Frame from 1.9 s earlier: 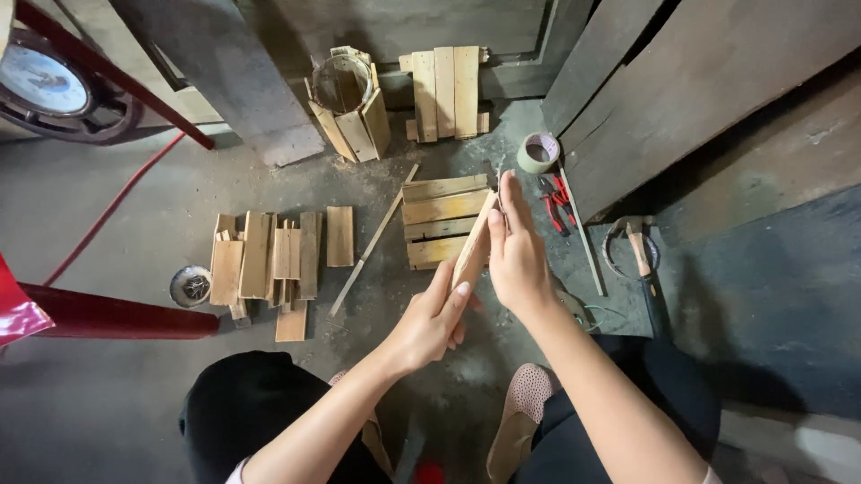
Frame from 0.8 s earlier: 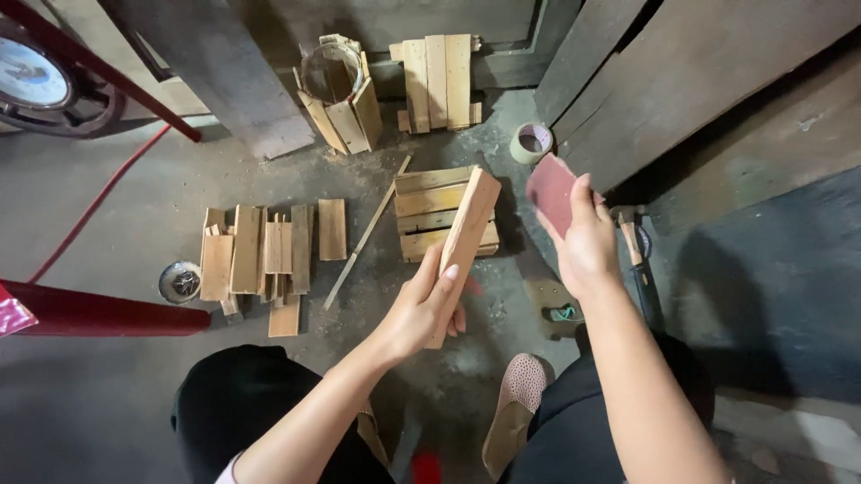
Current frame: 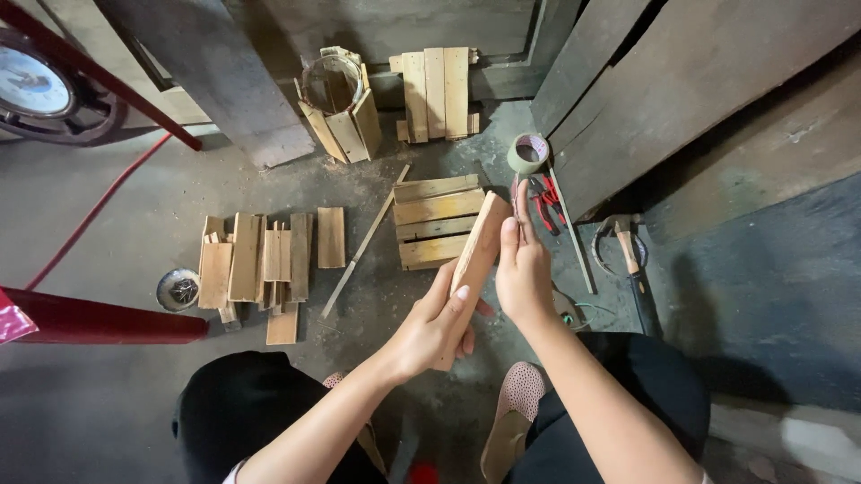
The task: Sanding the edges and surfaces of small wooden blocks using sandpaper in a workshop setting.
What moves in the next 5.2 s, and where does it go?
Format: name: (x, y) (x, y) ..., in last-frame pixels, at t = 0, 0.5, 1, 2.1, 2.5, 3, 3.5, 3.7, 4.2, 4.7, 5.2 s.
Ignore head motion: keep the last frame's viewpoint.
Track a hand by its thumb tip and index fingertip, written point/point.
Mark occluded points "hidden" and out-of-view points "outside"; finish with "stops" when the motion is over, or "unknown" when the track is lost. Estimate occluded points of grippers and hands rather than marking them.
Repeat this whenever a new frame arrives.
small flat wooden plank: (471, 274) (476, 270) (473, 265) (472, 259) (466, 255) (470, 257) (462, 246) (464, 243) (468, 252) (468, 275) (459, 266)
reddish sandpaper sheet: (517, 208) (521, 211) (518, 205) (526, 200) (494, 204) (512, 199) (516, 207) (507, 224) (507, 226) (504, 214) (524, 191)
left hand: (463, 289)/(472, 255) (470, 286)/(477, 255) (466, 283)/(474, 252) (466, 281)/(470, 250) (469, 285)/(471, 247) (466, 287)/(468, 249) (457, 284)/(457, 239) (453, 284)/(456, 239) (467, 291)/(460, 242) (451, 256)/(486, 300) (436, 258)/(481, 293)
right hand: (512, 214)/(519, 180) (513, 210)/(527, 177) (510, 205)/(521, 174) (537, 194)/(529, 171) (486, 226)/(500, 179) (521, 199)/(513, 183) (544, 191)/(533, 200) (521, 195)/(513, 201) (491, 211)/(499, 200) (506, 207)/(504, 189) (529, 190)/(533, 158)

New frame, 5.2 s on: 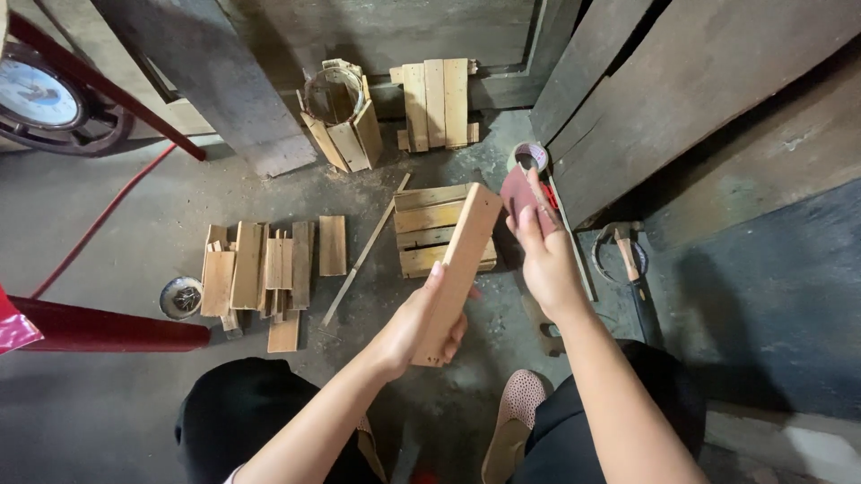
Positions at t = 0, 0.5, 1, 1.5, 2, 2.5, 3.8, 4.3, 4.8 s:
small flat wooden plank: (457, 273) (463, 261) (464, 261) (464, 261) (465, 259) (466, 259) (468, 255) (473, 255) (465, 255)
reddish sandpaper sheet: (521, 199) (503, 208) (500, 203) (497, 201) (497, 206) (498, 207) (503, 204) (507, 192) (504, 194)
left hand: (435, 265)/(480, 299) (457, 274)/(465, 289) (456, 273)/(463, 296) (456, 273)/(464, 297) (454, 269)/(466, 303) (459, 271)/(465, 294) (461, 268)/(469, 293) (465, 266)/(469, 294) (463, 265)/(462, 291)
right hand: (526, 198)/(530, 166) (496, 214)/(501, 163) (495, 214)/(498, 166) (498, 208)/(494, 170) (498, 220)/(503, 182) (496, 225)/(506, 177) (501, 222)/(508, 177) (505, 215)/(511, 167) (499, 212)/(504, 167)

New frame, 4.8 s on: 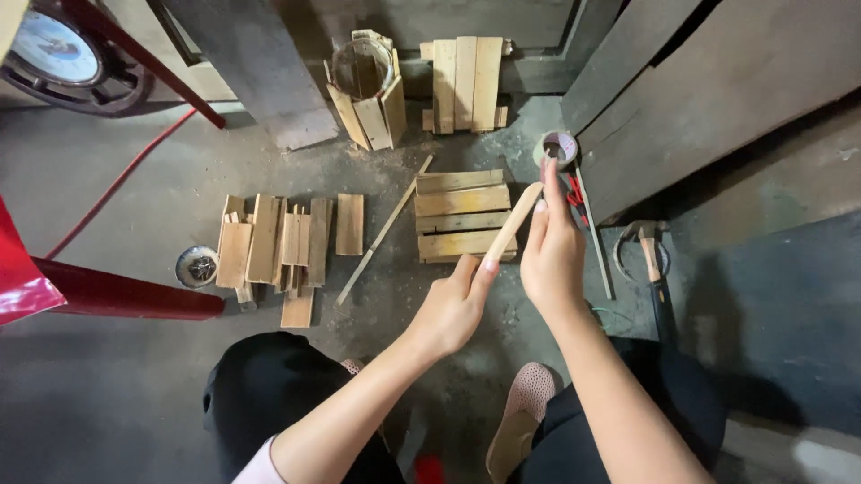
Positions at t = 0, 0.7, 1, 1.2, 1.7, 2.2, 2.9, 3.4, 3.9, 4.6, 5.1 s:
reddish sandpaper sheet: (545, 188) (532, 202) (549, 194) (560, 196) (540, 194) (541, 198) (533, 205) (539, 196) stops
right hand: (538, 207)/(548, 159) (544, 208)/(552, 160) (556, 211)/(562, 167) (581, 205)/(581, 165) (549, 201)/(544, 163) (543, 204)/(547, 163) (539, 217)/(545, 174) (543, 210)/(545, 157) (547, 211)/(548, 160) (548, 215)/(552, 166) (546, 217)/(552, 170)

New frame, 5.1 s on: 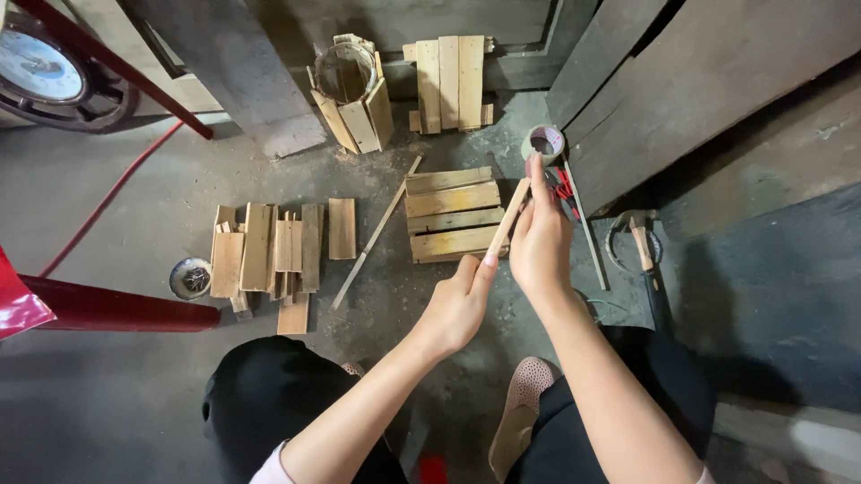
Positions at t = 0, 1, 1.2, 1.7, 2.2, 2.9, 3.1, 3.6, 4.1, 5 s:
reddish sandpaper sheet: (530, 187) (556, 183) (543, 183) (529, 185) (527, 185) (517, 195) (514, 192) (514, 190) (514, 186) (520, 189)
right hand: (533, 208)/(536, 161) (552, 204)/(559, 150) (557, 201)/(559, 150) (540, 199)/(533, 151) (533, 200)/(523, 150) (517, 217)/(528, 172) (515, 217)/(525, 169) (513, 214)/(523, 167) (514, 212)/(521, 156) (519, 213)/(526, 166)

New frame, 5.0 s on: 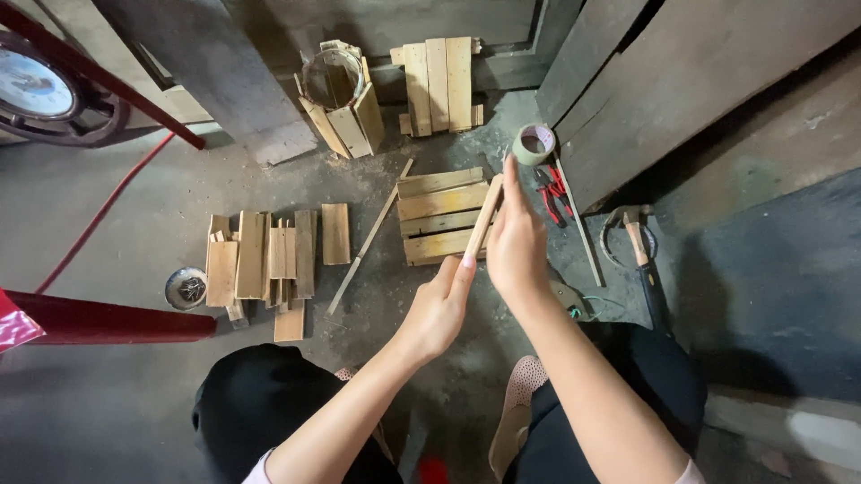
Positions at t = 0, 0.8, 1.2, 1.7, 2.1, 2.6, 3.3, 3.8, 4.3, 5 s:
left hand: (466, 257)/(472, 286) (464, 254)/(465, 263) (470, 259)/(471, 279) (469, 254)/(469, 271) (468, 257)/(469, 278) (475, 265)/(474, 287) (475, 258)/(475, 280) (468, 260)/(465, 271) (466, 259)/(468, 281) (467, 263)/(471, 289)
right hand: (505, 212)/(509, 165) (514, 201)/(504, 152) (512, 196)/(504, 147) (510, 200)/(503, 154) (511, 207)/(509, 162) (509, 218)/(518, 172) (505, 214)/(513, 168) (513, 202)/(500, 148) (508, 212)/(500, 164) (516, 204)/(507, 157)

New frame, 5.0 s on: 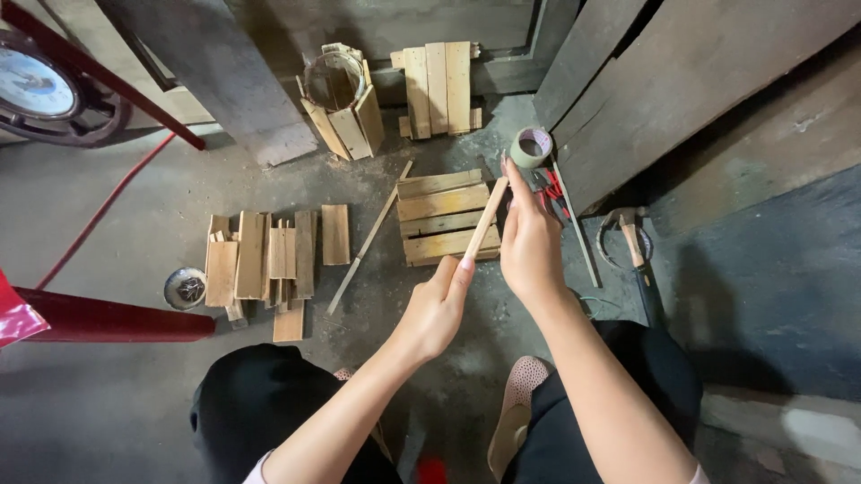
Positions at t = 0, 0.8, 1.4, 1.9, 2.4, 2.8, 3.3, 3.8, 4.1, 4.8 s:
small flat wooden plank: (474, 247) (468, 247) (454, 238) (461, 249) (457, 248) (451, 234) (461, 246) (464, 246) stops
reddish sandpaper sheet: (509, 186) (497, 187) (524, 177) (502, 185) stops
left hand: (468, 259)/(472, 286) (464, 255)/(469, 288) (445, 240)/(463, 271) (448, 251)/(472, 282) (451, 250)/(472, 280) (447, 244)/(457, 274) (464, 257)/(459, 273) (466, 258)/(461, 272) (464, 260)/(461, 270) (468, 254)/(467, 275)
right hand: (516, 202)/(508, 156) (503, 212)/(500, 167) (535, 190)/(532, 148) (516, 206)/(509, 161) (500, 215)/(495, 170) (506, 203)/(504, 160) (502, 208)/(497, 159) (501, 203)/(496, 152) (504, 206)/(491, 156) (499, 211)/(503, 160)

